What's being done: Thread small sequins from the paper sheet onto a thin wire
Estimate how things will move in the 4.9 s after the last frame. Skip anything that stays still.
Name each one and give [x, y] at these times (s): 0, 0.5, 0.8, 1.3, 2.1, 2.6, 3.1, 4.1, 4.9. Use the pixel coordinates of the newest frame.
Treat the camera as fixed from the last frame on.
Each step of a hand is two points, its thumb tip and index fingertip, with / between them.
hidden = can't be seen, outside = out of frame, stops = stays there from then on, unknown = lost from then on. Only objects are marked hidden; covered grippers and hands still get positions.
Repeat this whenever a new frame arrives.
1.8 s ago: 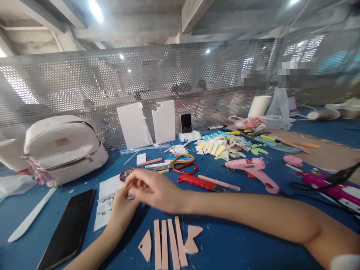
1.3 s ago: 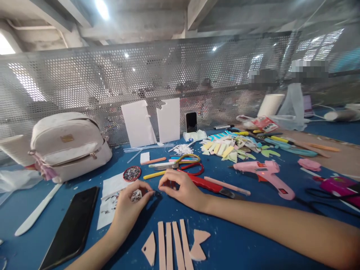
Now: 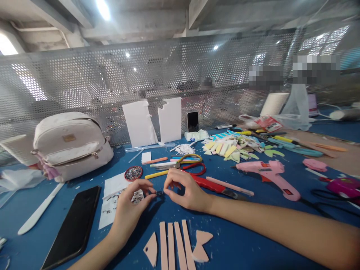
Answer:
thin metal wire: [160, 194] [161, 194] [160, 194] [159, 195] [160, 198] [162, 192] [163, 186] [163, 189] [162, 190]
left hand: [153, 192]/[152, 187] [153, 193]/[154, 188] [153, 192]/[154, 189] [155, 193]/[155, 190] [157, 193]/[158, 198] [154, 194]/[157, 198] [157, 205]/[162, 213] [150, 183]/[153, 180] [148, 191]/[148, 195]
right hand: [166, 188]/[168, 192] [166, 189]/[168, 192] [165, 190]/[166, 193] [164, 192]/[165, 195] [160, 198]/[162, 197] [161, 187]/[163, 189] [165, 177]/[164, 179] [163, 180]/[166, 185] [163, 181]/[166, 185]

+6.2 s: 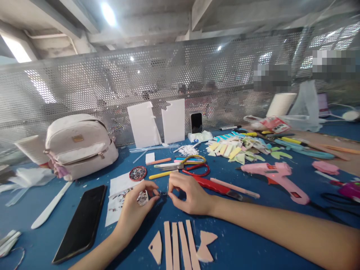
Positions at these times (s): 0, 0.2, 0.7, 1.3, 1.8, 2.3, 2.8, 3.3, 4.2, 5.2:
thin metal wire: [164, 194] [164, 194] [164, 194] [164, 195] [164, 198] [163, 200] [166, 197] [167, 192] [168, 183] [169, 185]
left hand: [156, 194]/[158, 188] [156, 194]/[157, 190] [156, 194]/[157, 189] [156, 194]/[158, 189] [160, 197]/[163, 195] [161, 198]/[162, 198] [163, 203]/[165, 199] [162, 201]/[164, 201] [169, 195]/[171, 193] [167, 186]/[168, 190]
right hand: [172, 193]/[173, 196] [172, 193]/[174, 196] [172, 193]/[174, 195] [171, 193]/[173, 196] [168, 197]/[167, 198] [165, 200]/[164, 200] [169, 195]/[167, 196] [178, 168]/[175, 170] [169, 176]/[170, 179] [169, 177]/[170, 179]

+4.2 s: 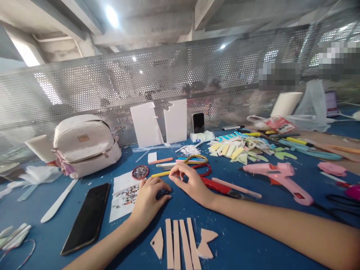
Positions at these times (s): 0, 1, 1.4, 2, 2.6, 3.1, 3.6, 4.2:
thin metal wire: [170, 182] [170, 184] [170, 186] [167, 191] stops
left hand: [171, 194]/[173, 192] [169, 184]/[170, 189] [164, 190]/[165, 189] [159, 190]/[158, 185] [160, 191]/[159, 185] [159, 191]/[159, 184] [159, 191]/[159, 185] [160, 192]/[160, 187]
right hand: [170, 175]/[172, 178] [171, 176]/[172, 178] [172, 178]/[174, 181] [174, 185]/[176, 189] stops

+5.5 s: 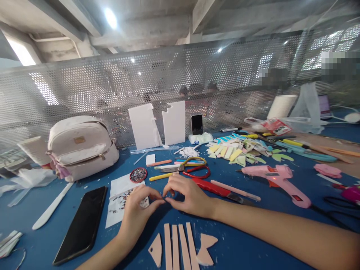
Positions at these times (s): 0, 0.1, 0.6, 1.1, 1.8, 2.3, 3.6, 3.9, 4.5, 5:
left hand: [161, 197]/[161, 201] [162, 196]/[160, 201] [160, 192]/[162, 194] [159, 191]/[161, 195] [159, 195]/[159, 197] [156, 189]/[156, 192] [156, 194]/[158, 189] stops
right hand: [167, 197]/[166, 199] [167, 197]/[165, 198] [173, 180]/[173, 184] [174, 180]/[168, 179] [169, 180]/[170, 185] [170, 181]/[172, 186] [172, 184]/[173, 187] stops

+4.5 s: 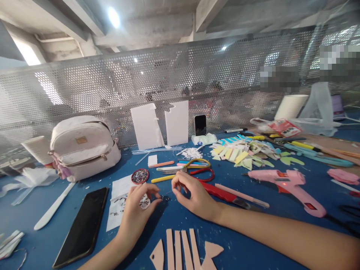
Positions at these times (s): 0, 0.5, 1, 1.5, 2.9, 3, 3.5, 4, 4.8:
thin metal wire: [166, 198] [165, 198] [165, 198] [166, 199] [166, 199] [167, 199] [166, 203] [166, 203] [167, 207]
left hand: [158, 197]/[159, 193] [157, 197]/[158, 192] [157, 196]/[158, 192] [157, 197]/[159, 192] [159, 198]/[161, 195] [160, 198]/[161, 196] [162, 201]/[165, 195] [164, 202]/[164, 192] [165, 203]/[166, 203]
right hand: [176, 188]/[176, 192] [175, 188]/[176, 192] [176, 188]/[177, 192] [176, 189]/[177, 193] [173, 194]/[173, 196] [172, 195]/[172, 198] [167, 204]/[168, 201] [168, 203]/[169, 201] [165, 211]/[170, 208]

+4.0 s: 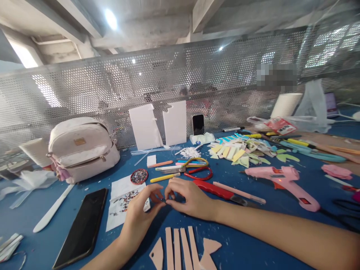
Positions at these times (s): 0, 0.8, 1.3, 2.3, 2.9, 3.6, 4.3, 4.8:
left hand: [163, 200]/[163, 191] [164, 202]/[165, 202] [162, 200]/[163, 200] [158, 199]/[162, 199] [161, 201]/[165, 199] [165, 210]/[164, 211] [158, 196]/[158, 195] [159, 198]/[158, 191]
right hand: [167, 201]/[167, 200] [164, 210]/[169, 206] [164, 207]/[166, 202] [177, 172]/[174, 173] [165, 200]/[168, 200] [167, 191]/[170, 195] [174, 193]/[176, 197] [175, 193]/[177, 197]

